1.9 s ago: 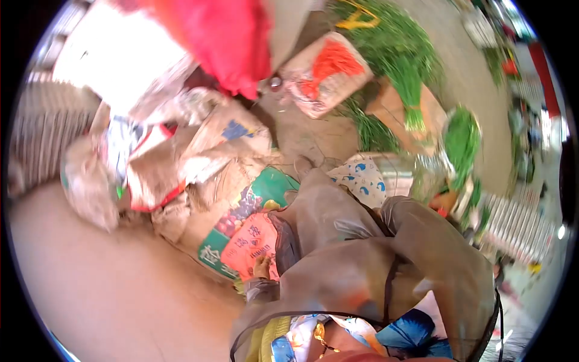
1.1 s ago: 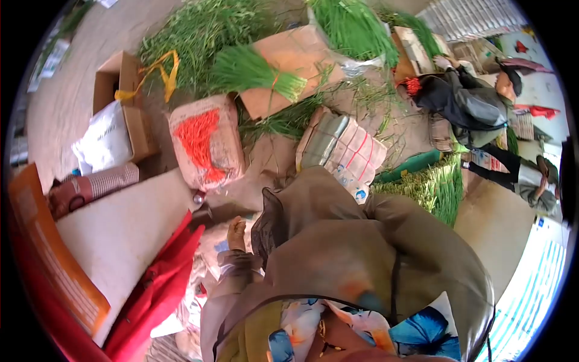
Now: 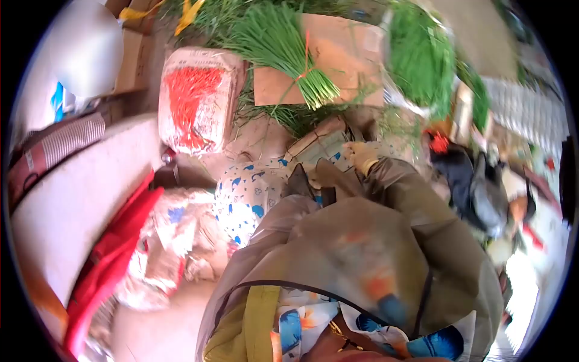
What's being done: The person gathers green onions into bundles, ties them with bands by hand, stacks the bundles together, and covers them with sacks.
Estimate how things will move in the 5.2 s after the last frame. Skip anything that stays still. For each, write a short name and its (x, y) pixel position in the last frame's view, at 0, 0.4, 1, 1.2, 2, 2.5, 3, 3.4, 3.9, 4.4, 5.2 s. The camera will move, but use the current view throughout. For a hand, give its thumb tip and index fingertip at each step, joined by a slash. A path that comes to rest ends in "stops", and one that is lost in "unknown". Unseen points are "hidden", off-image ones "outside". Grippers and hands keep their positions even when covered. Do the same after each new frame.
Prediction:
tied bundle of green onions: (286, 54) (286, 54) (286, 54) (286, 54) (286, 54) (282, 63) (217, 200) (205, 263) (228, 269) (224, 269) hidden
left hand: (327, 180)/(328, 170) (304, 157)/(297, 153) (309, 156)/(301, 156) (310, 148)/(303, 147) (323, 128)/(321, 122) (273, 194)/(271, 183) (241, 211)/(223, 200) (220, 245)/(210, 249) (232, 260)/(228, 260) (200, 170)/(198, 168) (141, 137)/(143, 136)
right hand: (344, 157)/(344, 149) (364, 129)/(364, 130) (360, 123)/(361, 124) (353, 125)/(354, 126) (335, 138)/(337, 137) (293, 81)/(294, 65) (243, 207)/(231, 194) (240, 195)/(224, 191) (295, 120)/(290, 108) (287, 97)/(289, 81) (273, 90)/(274, 75)

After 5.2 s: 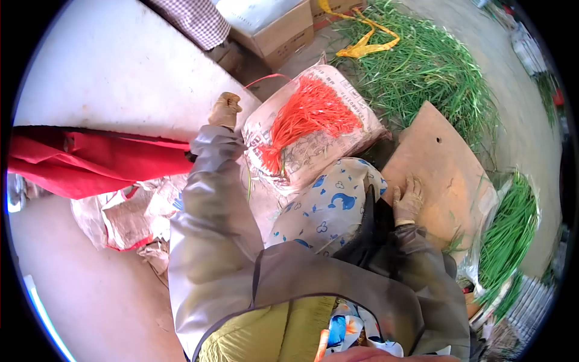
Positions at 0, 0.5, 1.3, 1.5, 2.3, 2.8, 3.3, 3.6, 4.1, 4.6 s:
red tying band: (267, 78) (487, 126) (436, 208) (433, 212) (428, 187) stops
untied bunch of green onions: hidden hidden hidden hidden hidden hidden (514, 246) (519, 245) (518, 276) (488, 284)
left hand: (236, 100)/(238, 101) (476, 130)/(468, 128) (421, 184)/(427, 177) (414, 185)/(416, 179) (422, 174)/(419, 170) (439, 173)/(455, 159) (427, 267)/(438, 255) (425, 271)/(435, 263) (502, 284)/(504, 268) (496, 279)/(494, 281)
right hand: (398, 188)/(410, 175) (386, 244)/(389, 232) (434, 226)/(441, 211) (434, 225)/(440, 212) (444, 242)/(455, 233) (487, 294)/(495, 289) (522, 229)/(535, 231) (528, 236)/(537, 234) (542, 257)/(542, 252) (488, 300)/(504, 292)

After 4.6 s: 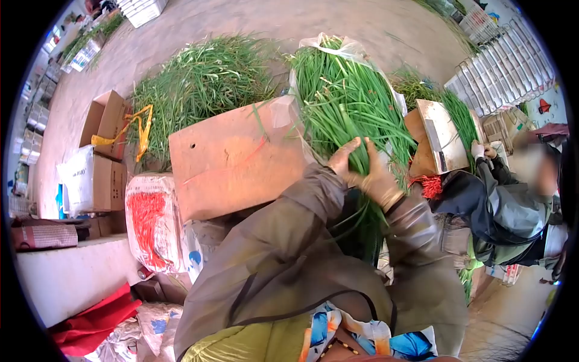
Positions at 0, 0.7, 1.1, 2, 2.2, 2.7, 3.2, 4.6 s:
untied bunch of green onions: (356, 154) (313, 147) (288, 182) (219, 279) (199, 262) (285, 190) (232, 246) (214, 254)
left hand: (356, 140)/(364, 141) (282, 159)/(313, 139) (296, 200)/(302, 191) (222, 324)/(227, 304) (215, 303)/(215, 283) (282, 230)/(295, 214) (233, 285)/(245, 270) (231, 284)/(233, 268)
right hand: (353, 170)/(374, 136) (333, 147)/(333, 139) (314, 201)/(311, 189) (317, 167)/(311, 171) (275, 228)/(276, 222) (278, 306)/(273, 293) (371, 145)/(355, 131) (240, 236)/(241, 228)

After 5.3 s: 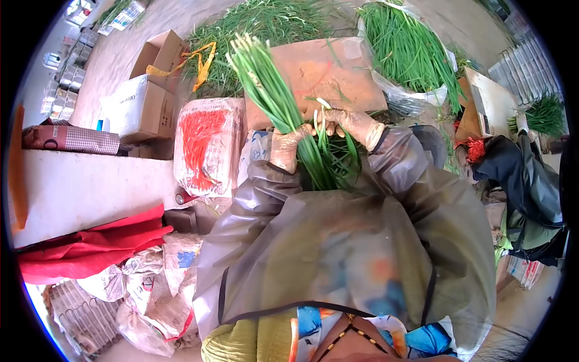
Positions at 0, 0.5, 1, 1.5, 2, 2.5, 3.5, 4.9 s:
untied bunch of green onions: (284, 113) (292, 118) (323, 117) (297, 113) (324, 123) (327, 128) (330, 134) (290, 141)
left hand: (309, 129)/(306, 117) (312, 142)/(310, 128) (333, 146)/(330, 129) (314, 142)/(314, 119) (330, 162)/(333, 145) (328, 168)/(331, 150) (330, 179)/(335, 154) (262, 170)/(266, 153)
right hand: (324, 111)/(317, 116) (356, 110)/(356, 104) (322, 94)/(321, 90) (382, 70)/(370, 82) (339, 66)/(336, 66) (355, 80)/(349, 75) (383, 90)/(390, 80) (369, 85)/(367, 78)

